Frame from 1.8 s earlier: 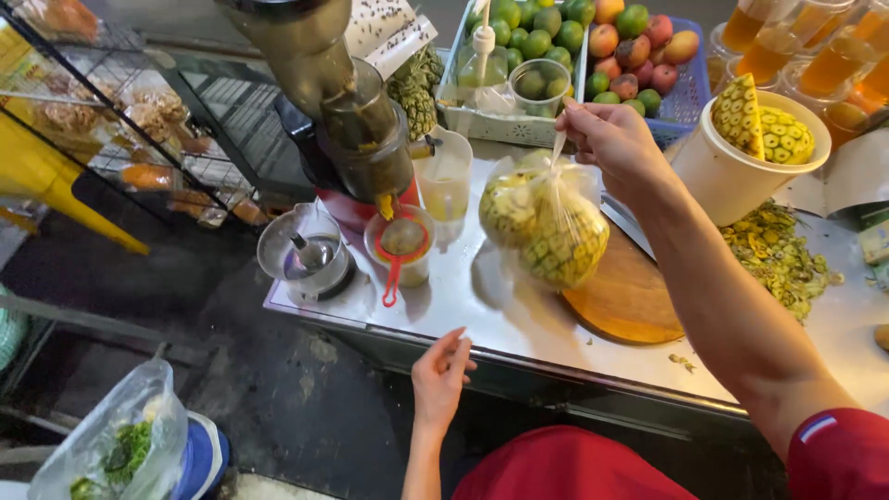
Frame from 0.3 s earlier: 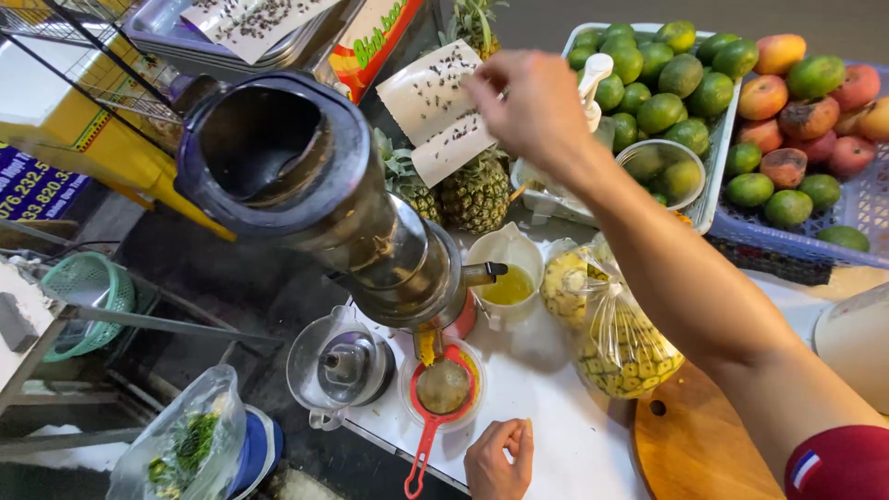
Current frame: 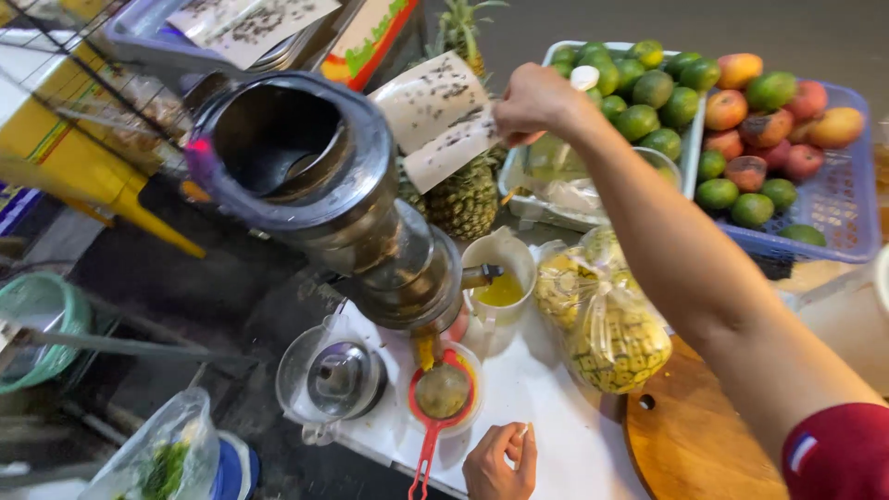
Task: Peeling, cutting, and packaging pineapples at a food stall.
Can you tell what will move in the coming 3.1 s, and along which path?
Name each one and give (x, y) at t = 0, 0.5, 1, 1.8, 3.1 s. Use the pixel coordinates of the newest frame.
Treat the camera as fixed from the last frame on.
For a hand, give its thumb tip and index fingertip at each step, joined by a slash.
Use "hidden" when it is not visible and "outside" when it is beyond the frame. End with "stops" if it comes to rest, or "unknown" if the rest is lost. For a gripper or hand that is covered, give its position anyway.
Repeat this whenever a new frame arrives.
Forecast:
sticky fly paper sheet: (438, 119) (643, 15) (740, 165) (713, 165) (713, 165)
whole pineapple: (461, 199) (461, 199) (461, 199) (465, 211) (391, 192)
right hand: (502, 117)/(508, 133) outside/(732, 4) (815, 204)/(801, 214) (416, 198)/(408, 199) (354, 211)/(367, 132)

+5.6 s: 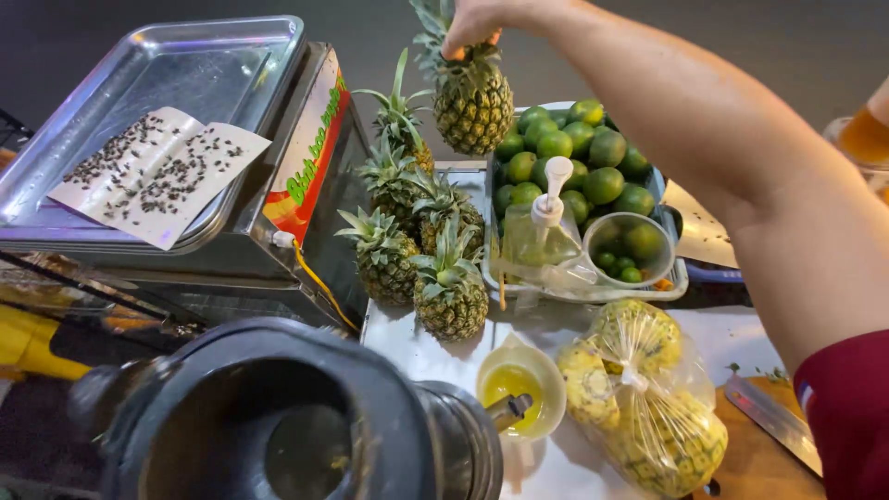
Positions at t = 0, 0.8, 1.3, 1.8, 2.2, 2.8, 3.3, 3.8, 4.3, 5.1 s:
whole pineapple: hidden (464, 158) (464, 161) (450, 173) hidden hidden hidden hidden hidden hidden
black and red juicer: (333, 437) (333, 437) (333, 437) (333, 437) (333, 437) (355, 377) (366, 337) (353, 393) stops
clear measuring jug: (520, 393) (520, 393) (520, 393) (520, 393) (520, 393) (520, 393) (493, 389) (490, 432) (502, 412) (502, 412)

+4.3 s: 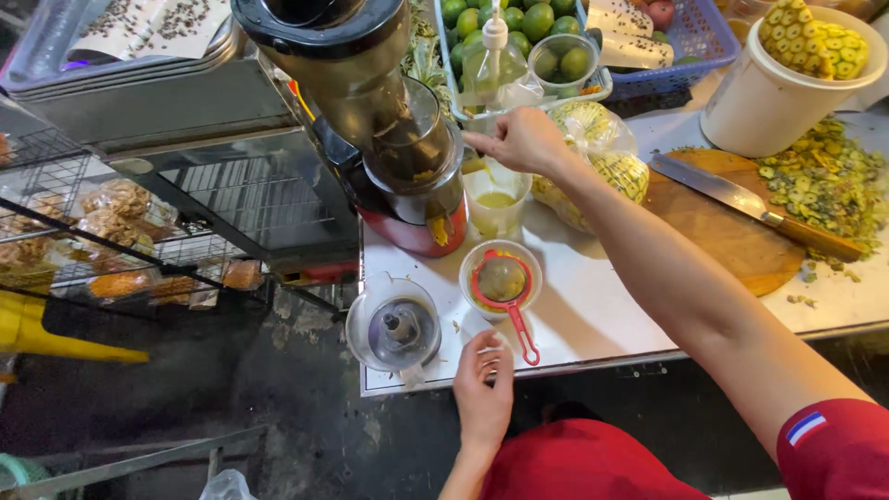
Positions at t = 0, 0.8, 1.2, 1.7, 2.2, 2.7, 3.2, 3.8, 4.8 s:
round wooden cutting board: (722, 222) (722, 222) (722, 222) (710, 240) (741, 263) (841, 286) outside outside outside
wooden-handled knife: (743, 203) (743, 203) (720, 202) (807, 205) outside outside outside outside outside
left hand: (506, 350)/(496, 332) (498, 333)/(454, 314) (646, 279)/(611, 270) (743, 248)/(708, 241) (787, 278)/(745, 266) (873, 317)/(825, 296) outside/(882, 285) (870, 287)/(818, 266) outside
right hand: (470, 142)/(509, 159) (654, 208)/(648, 207) (792, 245)/(803, 220) outside outside (838, 238)/(819, 206) (830, 185)/(802, 167) outside outside

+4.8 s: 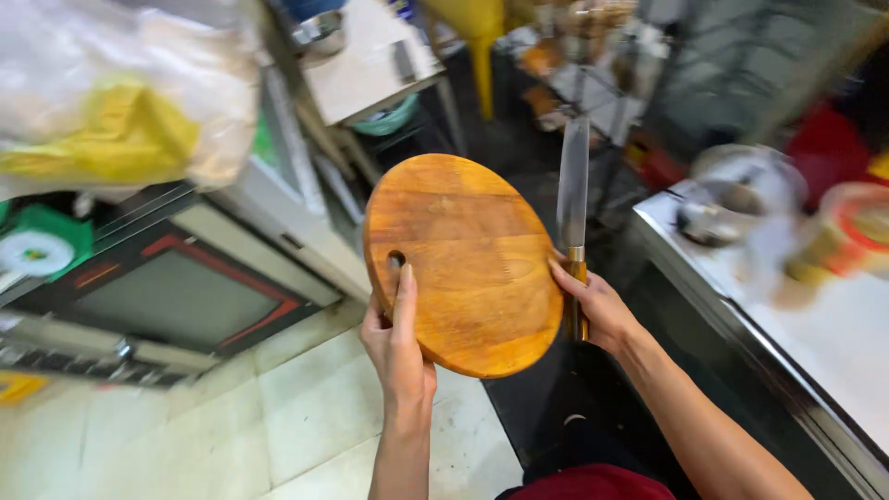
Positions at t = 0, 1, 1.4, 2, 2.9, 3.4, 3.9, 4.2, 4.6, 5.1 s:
round wooden cutting board: (464, 264) (289, 46) (246, 42) (223, 6) (223, 6) hidden hidden hidden hidden hidden
wooden-handled knife: (574, 229) (367, 84) (328, 89) (340, 103) (256, 109) hidden hidden hidden hidden hidden
large clear plastic bag with yellow contents: (118, 97) (43, 14) (33, 30) (149, 25) (51, 46) hidden hidden hidden hidden hidden
left hand: (408, 278)/(409, 264) (233, 60)/(224, 70) (216, 71)/(211, 78) (294, 42)/(281, 33) (261, 108)/(192, 98) unknown
right hand: (559, 268)/(548, 257) (363, 111)/(349, 117) (323, 115)/(312, 120) (372, 129)/(370, 112) (301, 138)/(294, 124) (407, 211)/(406, 200) (882, 307)/(857, 287) outside outside outside

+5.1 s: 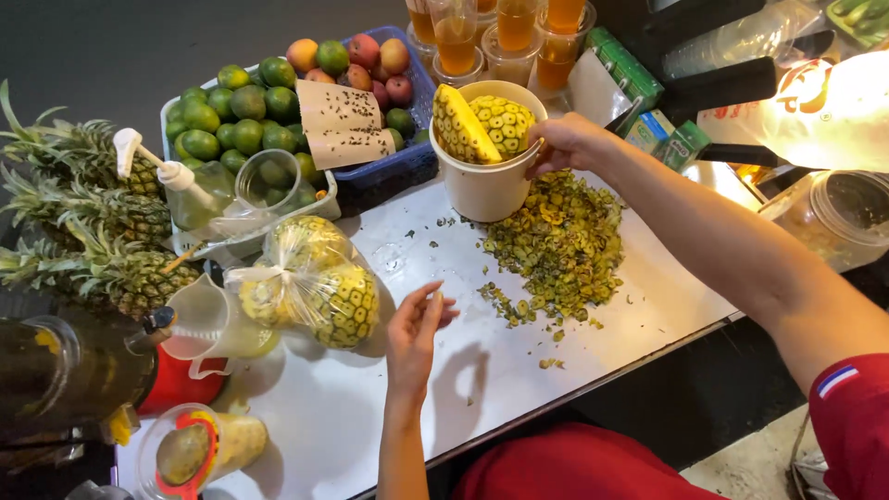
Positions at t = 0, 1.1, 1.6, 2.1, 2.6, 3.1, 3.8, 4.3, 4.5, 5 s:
white bucket of peeled pineapple: (488, 149) (640, 174) (750, 269) (767, 270) (696, 200) (480, 167) (402, 198) stops
heap of pineapple peel scraps: (556, 247) (556, 247) (555, 230) (556, 235) (545, 242) (572, 267) (563, 255) (566, 252) (569, 258) (564, 270)
left hand: (434, 300)/(439, 283) (443, 228)/(475, 224) (563, 255)/(562, 238) (481, 182)/(465, 170) (481, 211)/(463, 194) (525, 257)/(505, 231) (507, 199)/(501, 185) (538, 194)/(536, 182) (531, 181)/(528, 176) (540, 176)/(540, 161)
right hand: (528, 143)/(530, 151) (702, 199)/(692, 205) (826, 302)/(809, 307) (843, 320)/(825, 326) (771, 237)/(750, 241) (542, 174)/(539, 184) (526, 176)/(527, 181) (577, 193)/(569, 182) (568, 175)/(559, 167) (565, 179)/(555, 178)

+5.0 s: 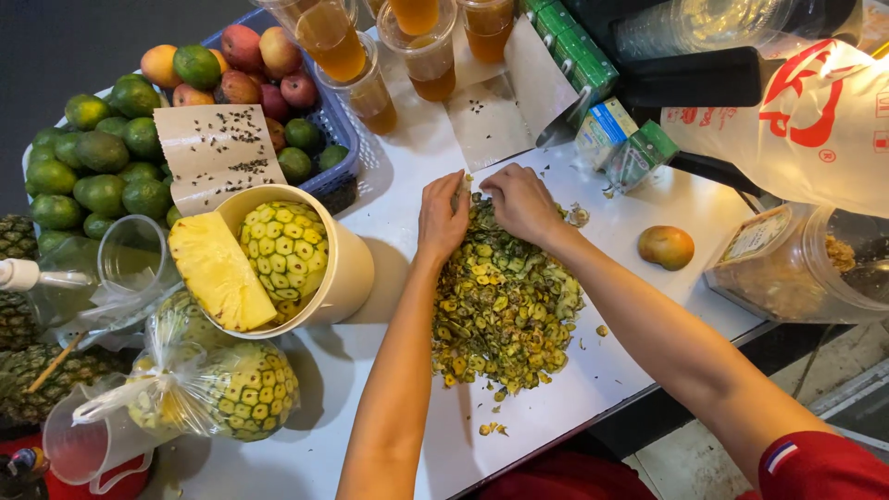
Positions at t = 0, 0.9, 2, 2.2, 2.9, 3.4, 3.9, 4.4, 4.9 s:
round orange-green fruit: (665, 247) (665, 247) (248, 232) (265, 226) (265, 226) (265, 226) (265, 226) hidden hidden
heap of pineapple peel scraps: (503, 303) (505, 306) (459, 335) (459, 335) (496, 284) (499, 299) (460, 378) outside outside
left hand: (466, 192)/(465, 171) (432, 284)/(426, 263) (388, 341)/(384, 320) (390, 338)/(384, 314) (492, 285)/(482, 262) (494, 284)/(482, 264) (445, 372)/(432, 350) outside outside
right hand: (496, 195)/(485, 192) (582, 266)/(577, 243) (242, 268)/(233, 213) (356, 245)/(353, 201) (504, 280)/(502, 248) (512, 263)/(500, 237) (465, 324)/(443, 301) outside outside

